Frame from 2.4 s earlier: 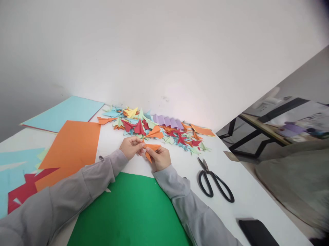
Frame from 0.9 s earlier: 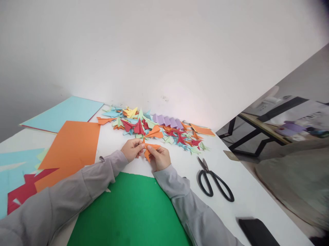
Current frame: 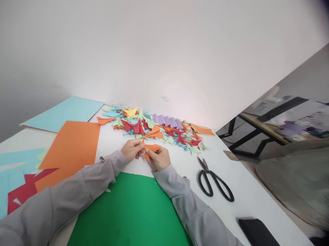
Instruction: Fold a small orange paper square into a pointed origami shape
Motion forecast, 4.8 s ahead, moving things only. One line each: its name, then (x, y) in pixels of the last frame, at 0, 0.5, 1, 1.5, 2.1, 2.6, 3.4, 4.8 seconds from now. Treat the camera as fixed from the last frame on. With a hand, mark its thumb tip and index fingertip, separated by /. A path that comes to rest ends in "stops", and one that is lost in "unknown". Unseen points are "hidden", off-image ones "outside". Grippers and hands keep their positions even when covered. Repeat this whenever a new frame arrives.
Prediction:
left hand: (148, 144)/(143, 150) (149, 143)/(143, 149) (148, 141)/(142, 148) (148, 142)/(141, 147) (144, 137)/(142, 147) (147, 141)/(140, 149) (149, 146)/(141, 150) (152, 156)/(146, 155)

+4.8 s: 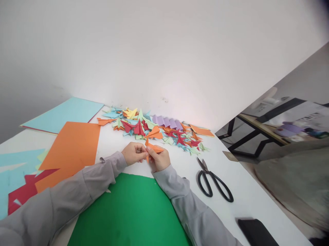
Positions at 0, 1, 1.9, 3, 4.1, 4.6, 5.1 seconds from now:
small folded orange paper: (152, 149) (152, 151) (150, 152) (146, 145) (141, 145) (145, 145) (146, 145)
left hand: (152, 156)/(146, 155) (150, 145)/(144, 150) (150, 146)/(141, 152) (145, 141)/(141, 144) (145, 140)/(138, 140) (149, 148)/(145, 143) (147, 146)/(144, 143)
right hand: (147, 146)/(149, 154) (147, 148)/(151, 154) (144, 151)/(147, 155) (152, 143)/(148, 149) stops

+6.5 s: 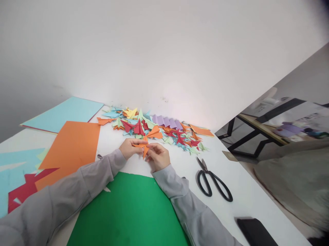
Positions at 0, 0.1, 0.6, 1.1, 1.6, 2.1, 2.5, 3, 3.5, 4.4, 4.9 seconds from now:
left hand: (146, 151)/(148, 143) (147, 151)/(148, 143) (148, 151)/(148, 145) (148, 147)/(147, 146) (148, 150)/(147, 135) (148, 150)/(147, 145) (148, 149)/(145, 145) (147, 148)/(145, 145) (146, 147)/(145, 145) (148, 150)/(145, 147) (148, 153)/(146, 145)

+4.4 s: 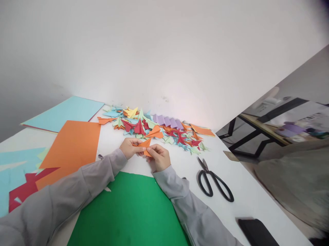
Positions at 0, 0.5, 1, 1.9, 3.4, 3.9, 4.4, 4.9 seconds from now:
left hand: (149, 149)/(146, 147) (149, 153)/(147, 144) (150, 153)/(147, 147) (148, 146)/(145, 144) (148, 151)/(145, 145) (149, 156)/(147, 148) (149, 157)/(147, 148) (150, 160)/(148, 149)

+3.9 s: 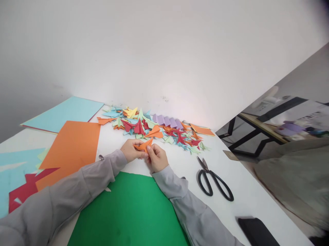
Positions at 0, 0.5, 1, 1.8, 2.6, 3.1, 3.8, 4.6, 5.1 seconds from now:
left hand: (149, 156)/(147, 148) (149, 157)/(147, 148) (149, 160)/(147, 149) (149, 147)/(147, 147) (151, 154)/(146, 150) (148, 148)/(143, 147) (147, 142)/(144, 144) (147, 143)/(144, 133) (148, 145)/(147, 139)
right hand: (147, 145)/(149, 154) (144, 147)/(145, 151) (145, 147)/(146, 152) (154, 142)/(146, 154) (151, 142)/(150, 155) (150, 143)/(149, 152) (148, 145)/(146, 151) (147, 146)/(149, 144) (147, 147)/(149, 143)

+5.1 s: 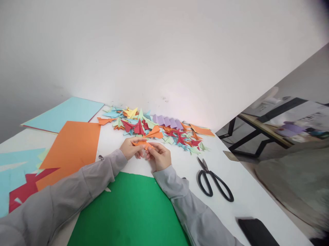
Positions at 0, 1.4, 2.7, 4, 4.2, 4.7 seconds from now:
right hand: (147, 147)/(149, 144) (152, 149)/(149, 145) (151, 143)/(151, 151) (151, 144)/(151, 150) (151, 144)/(151, 149) (146, 146)/(147, 150)

